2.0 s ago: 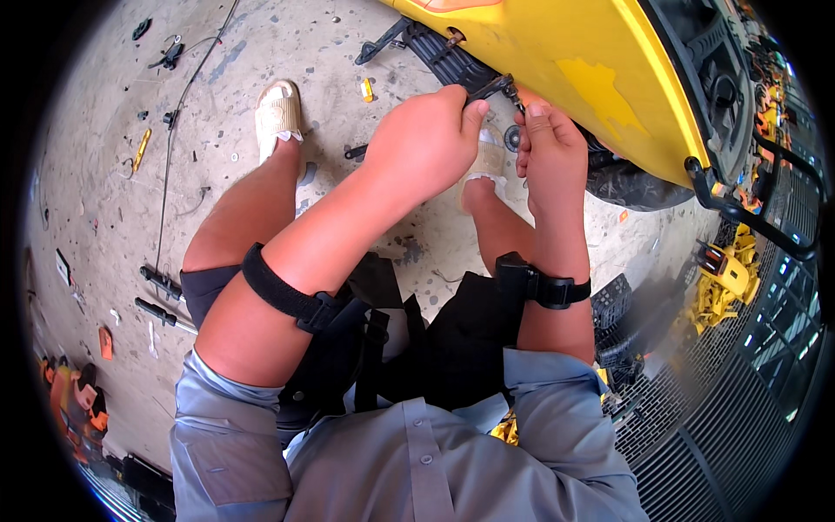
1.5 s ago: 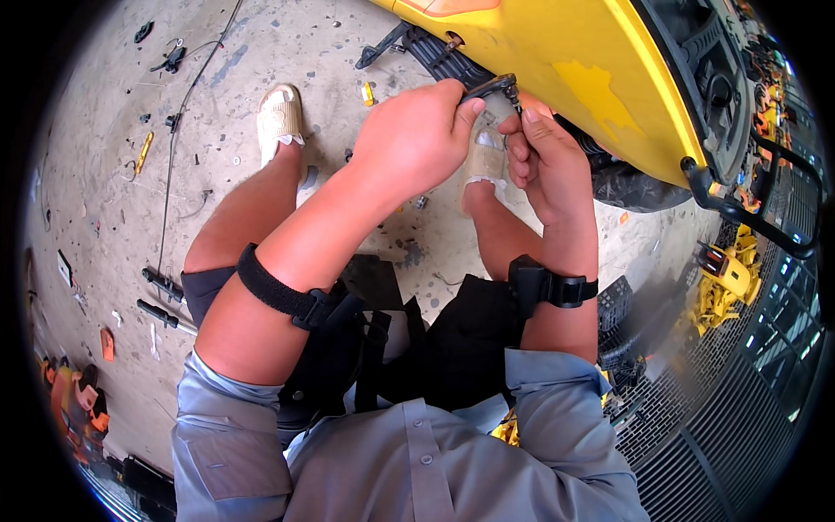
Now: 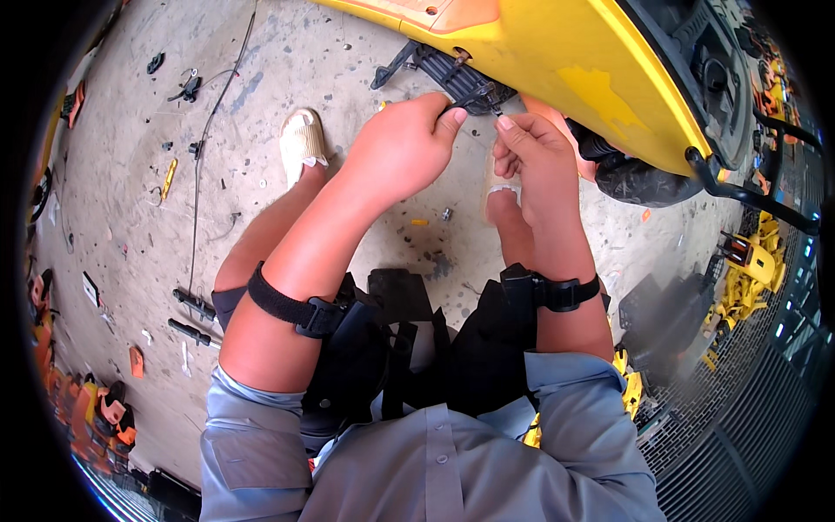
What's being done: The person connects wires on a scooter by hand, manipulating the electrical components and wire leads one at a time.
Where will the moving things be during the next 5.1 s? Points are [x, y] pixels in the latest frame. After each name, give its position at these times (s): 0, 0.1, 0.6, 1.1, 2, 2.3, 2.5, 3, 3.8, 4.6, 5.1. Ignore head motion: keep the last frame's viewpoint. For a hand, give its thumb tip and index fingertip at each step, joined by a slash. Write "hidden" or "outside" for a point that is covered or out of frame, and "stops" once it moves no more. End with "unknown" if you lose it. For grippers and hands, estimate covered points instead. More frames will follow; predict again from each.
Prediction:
black metal lever arm: [461, 103] [464, 105] [470, 105] [470, 108] [479, 119] [486, 121] [481, 117] [481, 120] [479, 120] [479, 109] [479, 107]
short metal shaft with rusty head: [498, 114] [508, 122] [506, 116] [515, 121] [515, 121] [516, 118] [521, 117] [518, 117] [513, 120] [526, 117] [530, 117]
left hand: [459, 113]/[438, 123] [463, 116]/[443, 125] [470, 117]/[453, 122] [469, 116]/[462, 137] [475, 127]/[477, 153] [478, 130]/[483, 159] [476, 124]/[480, 153] [475, 126]/[480, 155] [471, 127]/[477, 155] [478, 110]/[477, 146] [474, 108]/[472, 150]
right hand: [504, 119]/[499, 127] [519, 123]/[513, 134] [511, 119]/[504, 128] [507, 119]/[518, 116] [512, 112]/[521, 136] [519, 110]/[528, 145] [520, 115]/[534, 112] [523, 119]/[531, 129] [516, 121]/[528, 132] [531, 111]/[531, 127] [531, 111]/[534, 126]

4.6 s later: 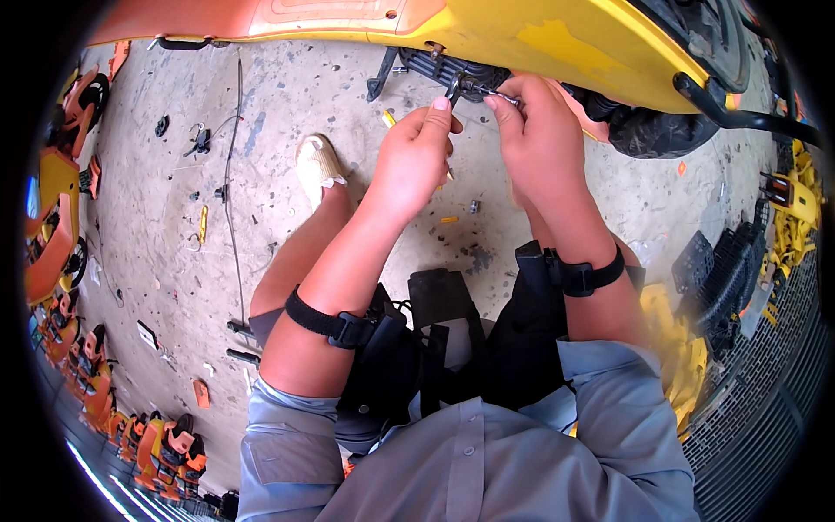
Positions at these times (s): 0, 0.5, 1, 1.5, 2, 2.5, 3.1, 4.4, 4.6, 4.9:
short metal shaft with rusty head: [493, 94] [495, 93] [495, 93] [485, 91] [497, 104] [492, 101] [482, 94] [489, 111] [490, 117] [492, 117]
left hand: [444, 101]/[458, 137] [440, 100]/[454, 141] [438, 98]/[443, 134] [440, 97]/[432, 133] [449, 104]/[435, 136] [444, 102]/[433, 136] [438, 102]/[428, 135] [447, 116]/[431, 113] stops
right hand: [493, 86]/[505, 102] [492, 87]/[505, 101] [494, 86]/[500, 103] [483, 93]/[486, 99] [502, 85]/[488, 120] [495, 85]/[485, 116] [489, 93]/[483, 107] [484, 127]/[481, 116] [486, 136]/[484, 126] [478, 138]/[492, 123]

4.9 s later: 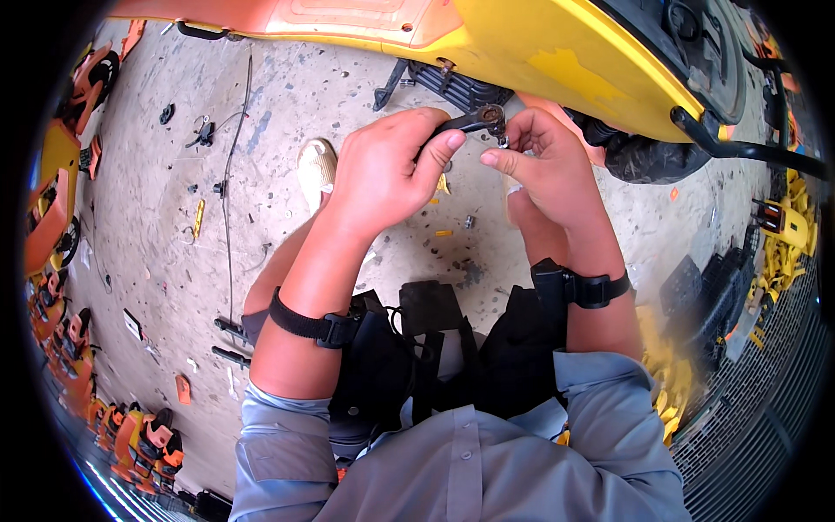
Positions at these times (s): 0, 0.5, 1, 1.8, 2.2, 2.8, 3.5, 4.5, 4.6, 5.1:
short metal shaft with rusty head: [501, 137] [498, 132] [494, 126] [491, 123] [496, 116] [497, 120] [507, 120] [507, 120] [497, 114] [495, 116]
left hand: [460, 135]/[444, 128] [459, 131]/[443, 126] [454, 124]/[441, 127] [445, 113]/[441, 146] [453, 115]/[461, 153] [460, 123]/[470, 160] unknown
right hand: [486, 156]/[500, 142] [494, 149]/[493, 135] [493, 142]/[493, 130] [494, 131]/[494, 136] [504, 123]/[506, 134] [508, 118]/[522, 137] [504, 109]/[512, 128] [501, 115]/[509, 123] [501, 120]/[508, 131] [497, 120]/[504, 138]

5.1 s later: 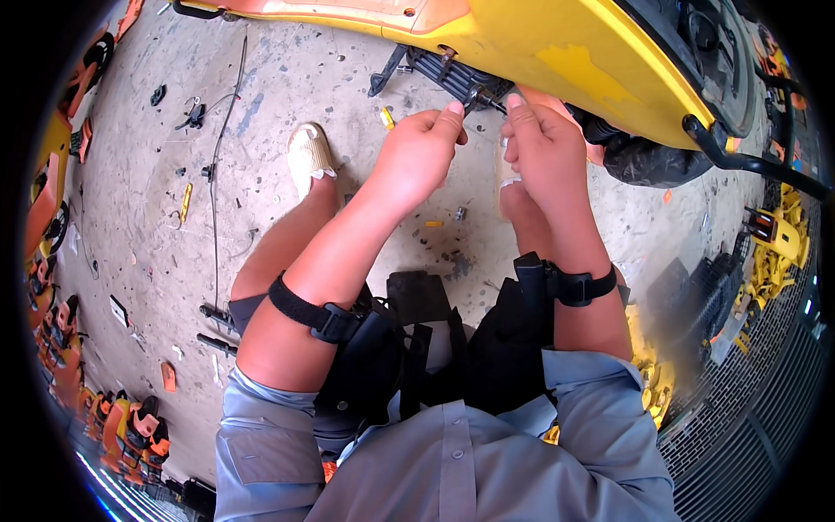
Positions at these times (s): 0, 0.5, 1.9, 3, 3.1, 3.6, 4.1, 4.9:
black metal lever arm: [465, 110] [466, 108] [461, 102] [469, 101] [471, 99] [466, 92] stops
short metal shaft with rusty head: [500, 108] [503, 108] [498, 102] [511, 109] [514, 109] [516, 102] [520, 102] [504, 100]
left hand: [458, 105]/[461, 144] [458, 103]/[459, 141] [458, 99]/[456, 137] [467, 101]/[457, 131] [469, 99]/[459, 131] [460, 90]/[460, 125] [459, 91]/[464, 124] [454, 99]/[449, 124]
right hand: [502, 113]/[507, 132] [507, 108]/[507, 131] [501, 104]/[504, 120] [516, 102]/[506, 129] [521, 97]/[507, 119] [511, 110]/[520, 103] [517, 106]/[519, 106] [514, 109]/[503, 125]

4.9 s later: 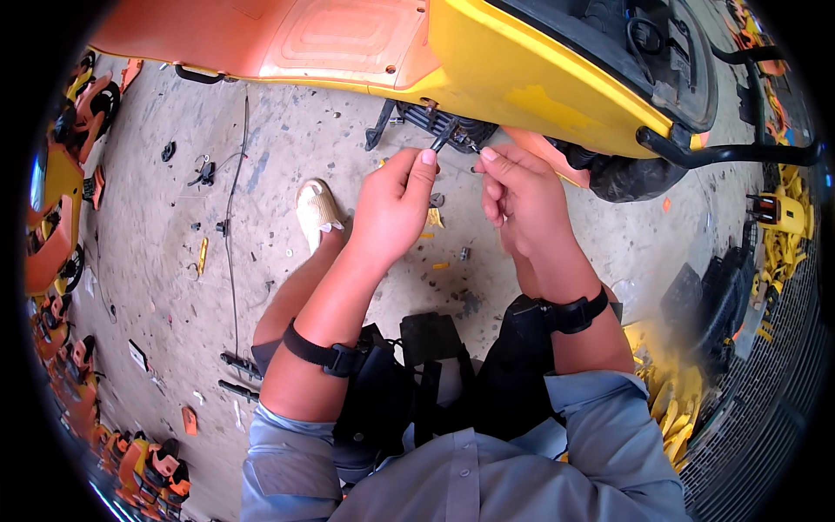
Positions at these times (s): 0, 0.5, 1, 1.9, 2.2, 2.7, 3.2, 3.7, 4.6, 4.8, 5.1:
black metal lever arm: [437, 145] [434, 145] [452, 176] [414, 151] [414, 159] [427, 162] [427, 161] [431, 163] [423, 154] [422, 151] [418, 148]
short metal shaft with rusty head: [475, 147] [473, 149] [495, 159] [478, 143] [474, 165] [471, 164] [473, 162] [477, 164] [467, 152] [474, 163] [478, 148]
left hand: [430, 154]/[431, 177] [430, 156]/[427, 165] [457, 192]/[445, 164] [420, 166]/[413, 152] [409, 166]/[410, 159] [423, 169]/[421, 169] [427, 169]/[425, 166] [427, 170]/[425, 167] [418, 158]/[417, 172] [415, 152]/[423, 172] [407, 148]/[425, 171]
right hand: [484, 155]/[478, 171] [489, 146]/[462, 167] [509, 133]/[462, 134] [505, 143]/[474, 138] [493, 167]/[462, 165] [470, 181]/[464, 177] [480, 168]/[466, 167] [478, 172]/[464, 170] [476, 163]/[460, 173] [467, 171]/[470, 164] [479, 161]/[474, 157]

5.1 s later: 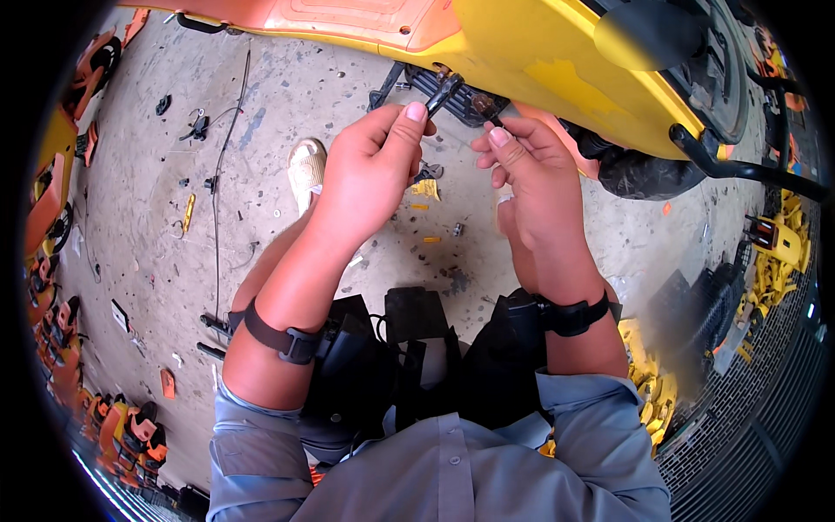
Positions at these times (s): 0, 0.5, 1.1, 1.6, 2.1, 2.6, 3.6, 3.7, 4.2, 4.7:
black metal lever arm: [428, 110] [435, 117] [443, 120] [446, 120] [439, 133] [438, 144] [456, 120] stops
short metal shaft with rusty head: [493, 117] [504, 116] [501, 120] [504, 117] [527, 110] [525, 112] [512, 124] stops
left hand: [417, 107]/[432, 136] [425, 110]/[442, 143] [439, 125]/[435, 142] [447, 128]/[437, 137] [427, 105]/[453, 152] [424, 103]/[461, 156] [455, 119]/[457, 149] [454, 121]/[456, 150] [458, 127]/[456, 148] [459, 131]/[455, 145]
right hand: [494, 131]/[487, 127] [508, 129]/[487, 125] [505, 131]/[500, 127] [509, 129]/[504, 127] [528, 124]/[519, 113] [526, 130]/[519, 115] [514, 139]/[514, 130] [513, 140]/[514, 130] [512, 141]/[513, 137] [519, 137]/[508, 145]

